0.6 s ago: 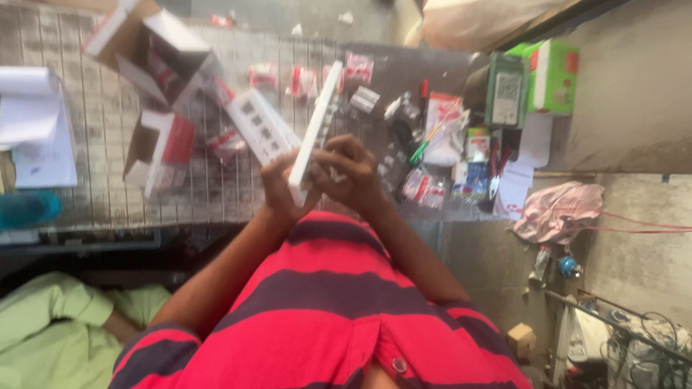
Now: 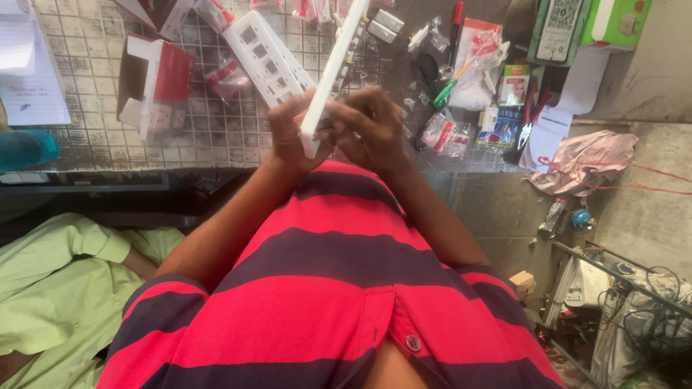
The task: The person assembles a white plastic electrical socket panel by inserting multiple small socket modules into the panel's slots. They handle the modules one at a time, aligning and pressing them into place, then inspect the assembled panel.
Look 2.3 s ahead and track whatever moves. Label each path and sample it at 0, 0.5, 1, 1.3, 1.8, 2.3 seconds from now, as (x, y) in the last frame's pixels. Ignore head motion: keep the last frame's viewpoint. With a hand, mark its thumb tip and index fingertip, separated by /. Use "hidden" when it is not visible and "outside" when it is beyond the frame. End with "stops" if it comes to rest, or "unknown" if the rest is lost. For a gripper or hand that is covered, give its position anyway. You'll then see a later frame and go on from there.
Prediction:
white socket panel with fitted modules: (336, 67) (336, 74) (341, 70) (341, 69) (356, 62) (362, 76)
left hand: (306, 89)/(329, 88) (305, 92)/(329, 94) (317, 110)/(330, 98) (307, 98)/(333, 94) (330, 90)/(354, 90) (333, 89)/(360, 89)
right hand: (338, 114)/(330, 97) (335, 115)/(329, 101) (326, 113)/(333, 104) (330, 111)/(337, 104) (347, 97)/(353, 88) (368, 106)/(358, 85)

